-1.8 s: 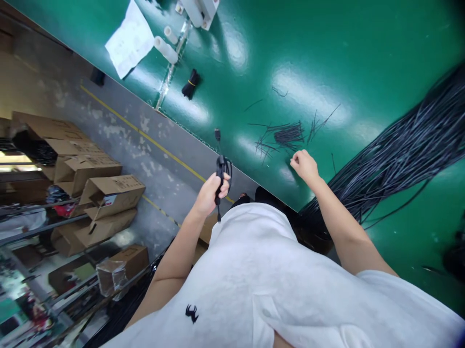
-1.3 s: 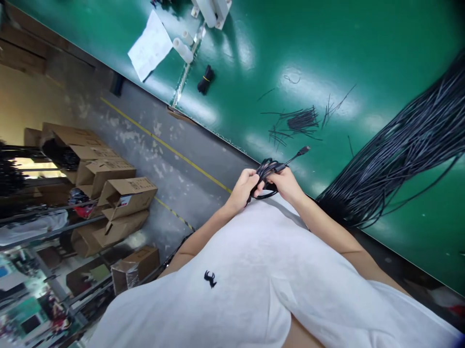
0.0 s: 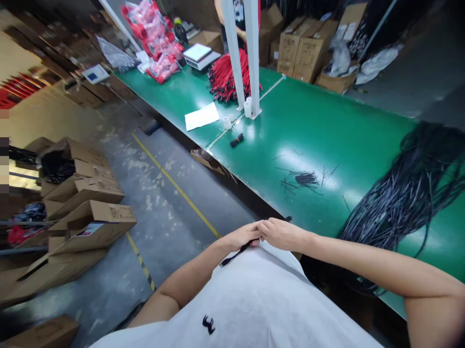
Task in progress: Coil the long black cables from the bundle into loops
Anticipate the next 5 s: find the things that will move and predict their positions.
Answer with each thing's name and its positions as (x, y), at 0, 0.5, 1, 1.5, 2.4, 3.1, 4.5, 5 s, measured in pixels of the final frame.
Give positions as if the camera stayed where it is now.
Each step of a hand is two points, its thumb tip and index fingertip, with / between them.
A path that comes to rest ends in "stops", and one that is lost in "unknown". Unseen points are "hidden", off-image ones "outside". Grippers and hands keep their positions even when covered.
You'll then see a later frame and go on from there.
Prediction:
short black cable: (248, 246) (267, 233) (263, 198) (263, 190) (271, 212) (286, 190) (261, 132) (261, 132)
left hand: (268, 231)/(265, 233) (275, 223)/(274, 222) (265, 207)/(266, 201) (263, 203)/(263, 199) (270, 209)/(269, 210) (288, 193)/(286, 202) (238, 144)/(231, 141) (239, 155)/(239, 153)
right hand: (263, 235)/(268, 237) (273, 223)/(273, 226) (268, 203)/(268, 205) (268, 203)/(266, 204) (274, 214)/(273, 214) (287, 197)/(285, 204) (304, 201)/(304, 200) (289, 199)/(288, 201)

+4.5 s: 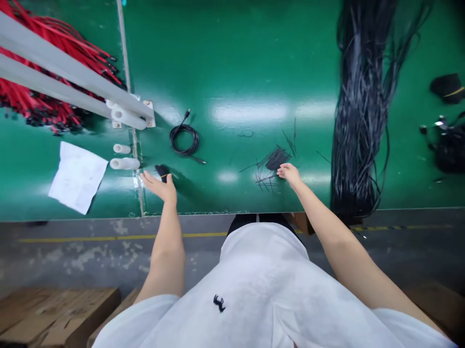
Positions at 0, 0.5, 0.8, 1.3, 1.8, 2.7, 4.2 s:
banded bundle of black twist ties: (163, 172) (173, 174) (254, 180) (283, 136) (282, 123) stops
left hand: (173, 168)/(160, 168) (187, 177)/(185, 176) (259, 191)/(254, 189) (268, 201)/(269, 198) (237, 155)/(228, 145) (270, 208)/(271, 205) (281, 237)/(284, 244)
right hand: (283, 170)/(282, 168) (272, 184)/(272, 184) (244, 185)/(244, 184) (277, 144)/(279, 139) (299, 157)/(297, 149) (322, 214)/(320, 210) (428, 227)/(411, 195)

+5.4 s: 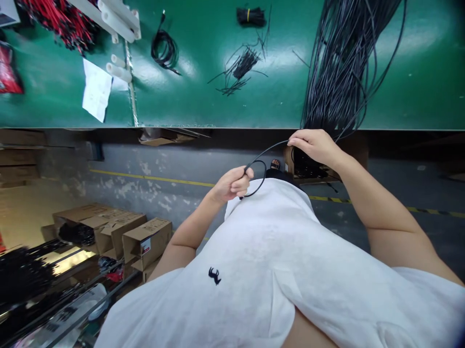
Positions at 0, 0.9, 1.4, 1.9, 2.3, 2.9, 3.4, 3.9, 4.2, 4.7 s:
long black cable: (256, 172) (255, 162) (197, 143) (249, 152) (248, 148) (244, 146) (173, 134) (239, 160) stops
left hand: (244, 164)/(249, 175) (255, 157)/(271, 164) (158, 114)/(179, 95) (259, 155)/(267, 166) (231, 121)/(245, 137) (235, 119)/(239, 139) (152, 109)/(165, 109) (236, 152)/(241, 171) (229, 143)/(241, 152) (228, 142)/(245, 138)
right hand: (291, 140)/(288, 145) (273, 147)/(264, 143) (304, 142)/(303, 144) (292, 142)/(291, 148) (264, 121)/(259, 128) (321, 66)/(317, 83) (293, 140)/(296, 146) (257, 126)/(254, 133) (284, 118)/(278, 126) (305, 97)/(303, 103)

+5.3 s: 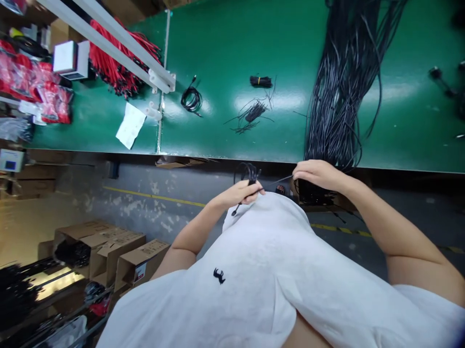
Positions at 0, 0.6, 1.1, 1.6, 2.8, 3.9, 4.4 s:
long black cable: (248, 178) (230, 177) (229, 178) (240, 171) (258, 185) (259, 185) (262, 190)
left hand: (264, 185)/(266, 194) (222, 168)/(234, 162) (221, 167)/(231, 164) (258, 171)/(261, 179) (260, 193)/(265, 200) (252, 181)/(260, 190) (258, 196)/(262, 207)
right hand: (290, 174)/(291, 180) (323, 142)/(323, 149) (339, 142)/(334, 144) (270, 196)/(275, 198) (268, 178)/(274, 182) (284, 171)/(282, 174) (265, 185)/(255, 179)

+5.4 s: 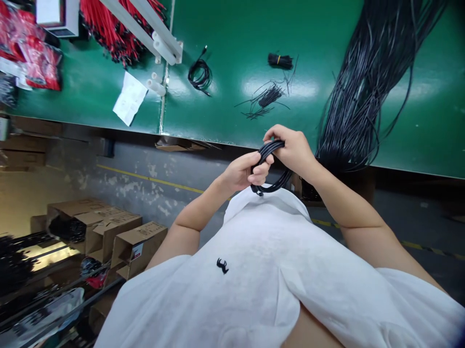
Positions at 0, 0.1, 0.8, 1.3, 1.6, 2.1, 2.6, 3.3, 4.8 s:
long black cable: (271, 164) (267, 164) (229, 160) (228, 142) (247, 133) (242, 138) (243, 153) (250, 135) (256, 135)
left hand: (262, 149)/(267, 163) (258, 144)/(265, 160) (222, 156)/(225, 168) (219, 137)/(225, 154) (242, 133)/(252, 148) (244, 137)/(244, 144) (249, 154)/(249, 157) (256, 137)/(261, 131) (255, 140)/(259, 124)
right hand: (272, 148)/(264, 146) (270, 144)/(261, 142) (272, 127)/(273, 129) (289, 117)/(297, 121) (257, 156)/(257, 160) (246, 144)/(248, 149) (247, 156)/(252, 157) (255, 134)/(259, 139) (255, 124)/(258, 127)

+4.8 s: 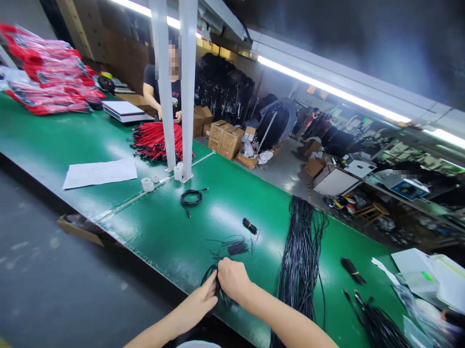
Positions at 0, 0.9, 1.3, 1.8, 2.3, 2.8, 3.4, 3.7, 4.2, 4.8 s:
long black cable: (217, 286) (225, 272) (215, 250) (214, 240) (203, 210) (194, 204) (197, 204) (196, 202) (194, 207) (192, 216)
left hand: (214, 294)/(224, 271) (222, 275)/(226, 268) (229, 256)/(230, 256) (202, 220)/(202, 231) (194, 209)/(195, 209) (186, 203)/(186, 202) (188, 204)/(192, 203) (188, 200)/(192, 200) (188, 197)/(191, 202) (184, 211)/(185, 211)
right hand: (221, 271)/(222, 274) (222, 261)/(222, 265) (224, 266)/(225, 277) (234, 237)/(223, 242) (213, 211)/(210, 216) (188, 222)/(192, 222) (189, 216)/(189, 220) (207, 198)/(208, 197) (211, 197)/(205, 200) (203, 215)/(202, 213)

